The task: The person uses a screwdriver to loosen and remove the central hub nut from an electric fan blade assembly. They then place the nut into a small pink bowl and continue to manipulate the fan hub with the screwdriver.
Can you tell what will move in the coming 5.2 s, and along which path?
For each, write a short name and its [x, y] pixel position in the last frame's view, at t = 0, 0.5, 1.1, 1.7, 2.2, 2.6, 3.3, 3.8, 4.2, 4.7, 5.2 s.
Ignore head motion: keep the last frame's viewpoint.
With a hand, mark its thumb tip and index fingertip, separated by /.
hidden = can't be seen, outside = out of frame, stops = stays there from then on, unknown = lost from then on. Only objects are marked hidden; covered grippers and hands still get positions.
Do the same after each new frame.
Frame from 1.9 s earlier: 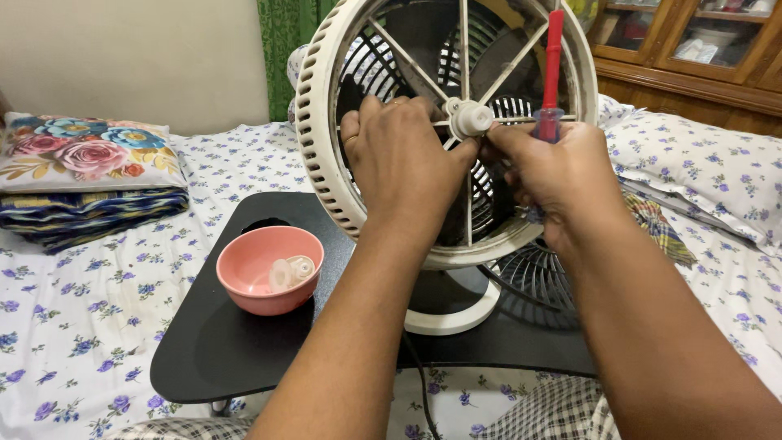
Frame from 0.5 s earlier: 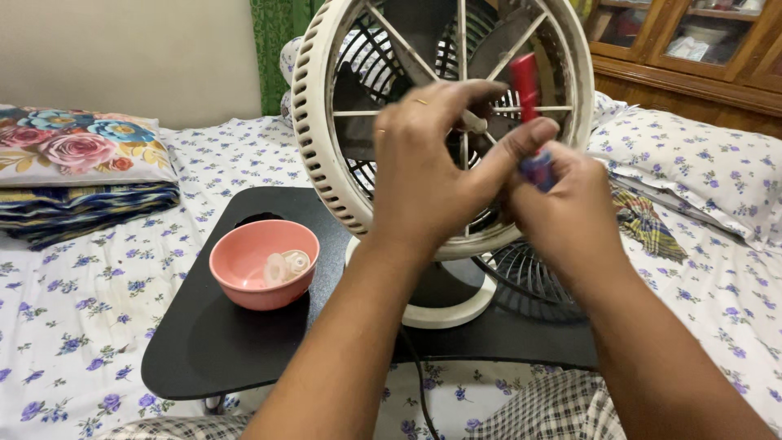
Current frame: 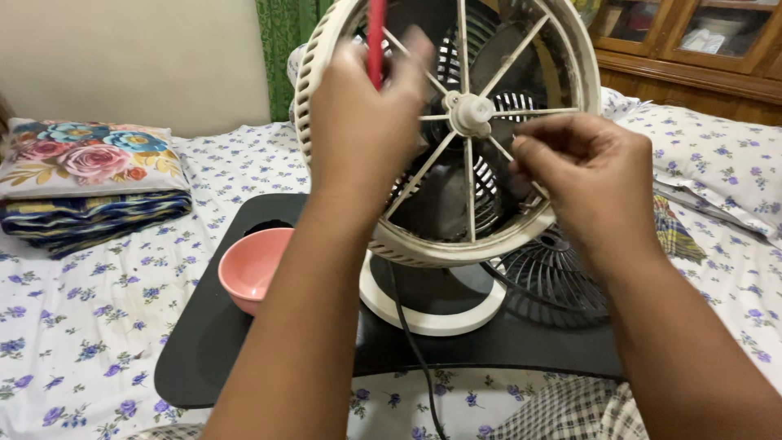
red screwdriver with clear handle: [374, 71] [419, 121] [423, 126] [422, 125] [426, 128] [424, 127] [425, 128] [434, 136] [510, 108] [696, 118] [642, 89]
left hand: [418, 42]/[385, 85] [435, 132]/[412, 138] [431, 136]/[411, 138] [431, 134]/[413, 135] [432, 139]/[415, 139] [431, 140]/[414, 139] [421, 136]/[415, 139] [447, 167]/[410, 130] [454, 185]/[416, 139] [500, 140]/[454, 84] [496, 129]/[455, 88]
right hand: [520, 144]/[519, 132] [508, 134]/[509, 117] [494, 120]/[556, 85] [488, 125]/[500, 104] [489, 131]/[499, 120] [487, 129]/[499, 121] [521, 112]/[528, 82] [439, 155]/[409, 106] [559, 92]/[544, 77] [626, 106]/[643, 99] [583, 77]/[579, 85]

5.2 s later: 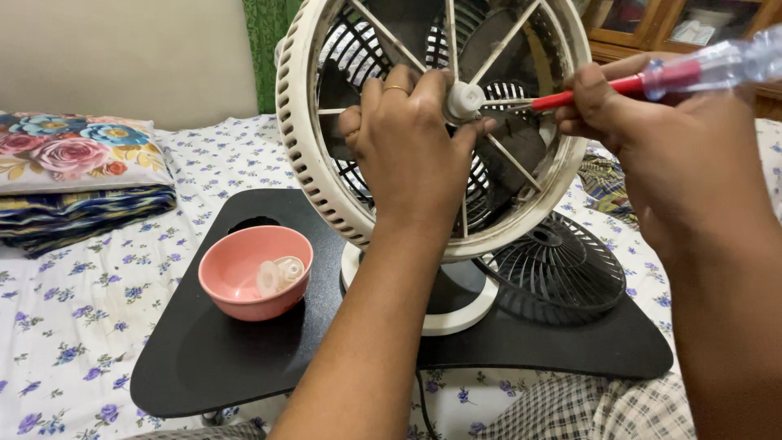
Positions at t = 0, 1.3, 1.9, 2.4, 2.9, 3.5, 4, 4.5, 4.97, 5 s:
red screwdriver with clear handle: [648, 83] [582, 82] [597, 68] [622, 121] [619, 104] [592, 95] [589, 79] [574, 93] [585, 98] [582, 92]
white electric table fan: [434, 134] [435, 134] [431, 132] [430, 130] [431, 132] [433, 129] [428, 129] [419, 128] stops
left hand: [492, 125]/[449, 82] [476, 125]/[449, 82] [496, 127]/[455, 78] [503, 112]/[507, 93] [488, 123]/[424, 91] [481, 123]/[429, 103] [483, 123]/[431, 102] [480, 128]/[428, 108] [479, 125]/[425, 100] [479, 125]/[423, 100]
right hand: [585, 70]/[580, 79] [504, 81]/[556, 100] [536, 30]/[566, 74] [568, 86]/[584, 94] [681, 92]/[659, 60] [662, 59]/[666, 44] [631, 52]/[664, 47] [637, 127]/[676, 67] [613, 113]/[648, 59] [621, 112]/[649, 53]

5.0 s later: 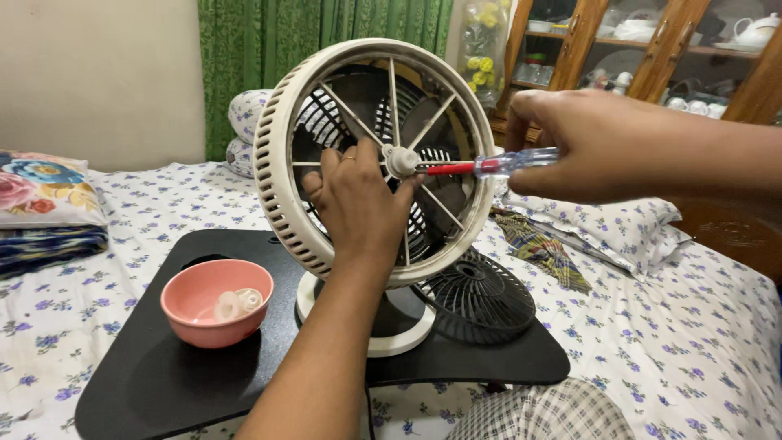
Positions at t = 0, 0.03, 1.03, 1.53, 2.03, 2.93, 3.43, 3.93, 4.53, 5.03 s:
red screwdriver with clear handle: [489, 165] [486, 161] [487, 167] [497, 168] [488, 173] [485, 174] [497, 184] [504, 168] [499, 171] [492, 171]
white electric table fan: [374, 183] [373, 183] [373, 183] [374, 184] [377, 187] [376, 188] [388, 189] stops
left hand: [420, 181]/[379, 161] [419, 181]/[378, 161] [418, 184]/[380, 166] [418, 185]/[381, 172] [417, 186]/[383, 174] [417, 189]/[383, 177] [418, 196]/[379, 168] stops
right hand: [505, 176]/[524, 143] [510, 175]/[524, 139] [511, 189]/[516, 147] [507, 174]/[535, 146] [508, 184]/[548, 173] [500, 172]/[534, 196] [506, 181]/[521, 193] [533, 173]/[542, 150] [527, 176]/[538, 150] [520, 179]/[534, 148]

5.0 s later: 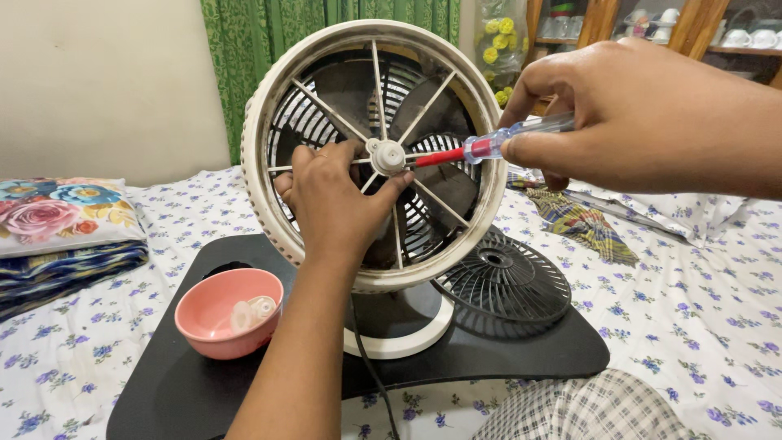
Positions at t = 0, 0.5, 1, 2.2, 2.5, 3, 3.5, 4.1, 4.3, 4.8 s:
red screwdriver with clear handle: [480, 148] [480, 147] [491, 153] [475, 181] [475, 201] [462, 250] [458, 253] [472, 259] [466, 261] [487, 254]
left hand: [411, 180]/[364, 153] [412, 180]/[365, 153] [410, 180]/[369, 153] [403, 183]/[363, 165] [401, 186]/[363, 161] [401, 196]/[366, 168] [395, 201]/[366, 174] [402, 204]/[368, 177] [402, 204]/[371, 181] [398, 210]/[371, 179]
right hand: [511, 155]/[530, 116] [515, 155]/[533, 118] [514, 139]/[570, 143] [482, 201]/[472, 159] [482, 225]/[508, 218] [472, 242]/[472, 272] [458, 244]/[448, 282] [470, 264]/[476, 284] [469, 267]/[487, 278] [511, 247]/[489, 254]

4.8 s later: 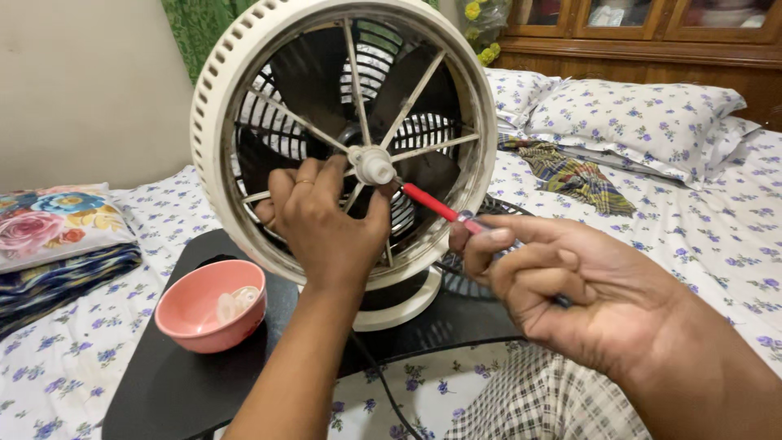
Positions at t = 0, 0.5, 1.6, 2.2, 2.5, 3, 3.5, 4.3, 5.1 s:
red screwdriver with clear handle: [472, 226] [454, 247] [449, 250] [465, 252] [462, 253] [461, 252] [453, 251] [457, 255] [453, 266]
right hand: [496, 216]/[474, 226] [453, 259]/[477, 249] [448, 249]/[464, 264] [471, 224]/[454, 279] [477, 271]/[492, 262] [471, 219]/[435, 279] [467, 271]/[475, 283] [456, 272]/[476, 263] [450, 291]/[463, 288]

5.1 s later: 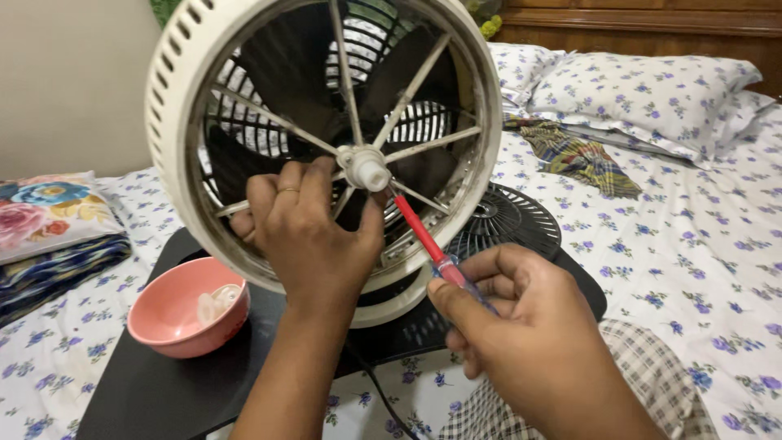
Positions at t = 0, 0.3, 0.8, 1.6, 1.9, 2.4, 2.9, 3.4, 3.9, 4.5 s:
red screwdriver with clear handle: [448, 270] [441, 269] [454, 263] [457, 253] [457, 253] [465, 243] [457, 251] [453, 259] [453, 246] [462, 254]
left hand: [371, 198]/[332, 166] [367, 195]/[327, 165] [366, 193]/[330, 163] [364, 199]/[329, 162] [368, 196]/[327, 166] [360, 200]/[328, 168] [366, 194]/[328, 183] [368, 205]/[339, 187] [359, 200]/[338, 177] [361, 193]/[339, 176]
right hand: [446, 298]/[460, 293] [449, 260]/[443, 294] [457, 270]/[459, 282] [497, 255]/[478, 276] [449, 264]/[457, 261] [478, 225]/[461, 243] [455, 264]/[473, 247] [481, 252]/[448, 272] [464, 265]/[470, 288] [472, 275]/[470, 279]

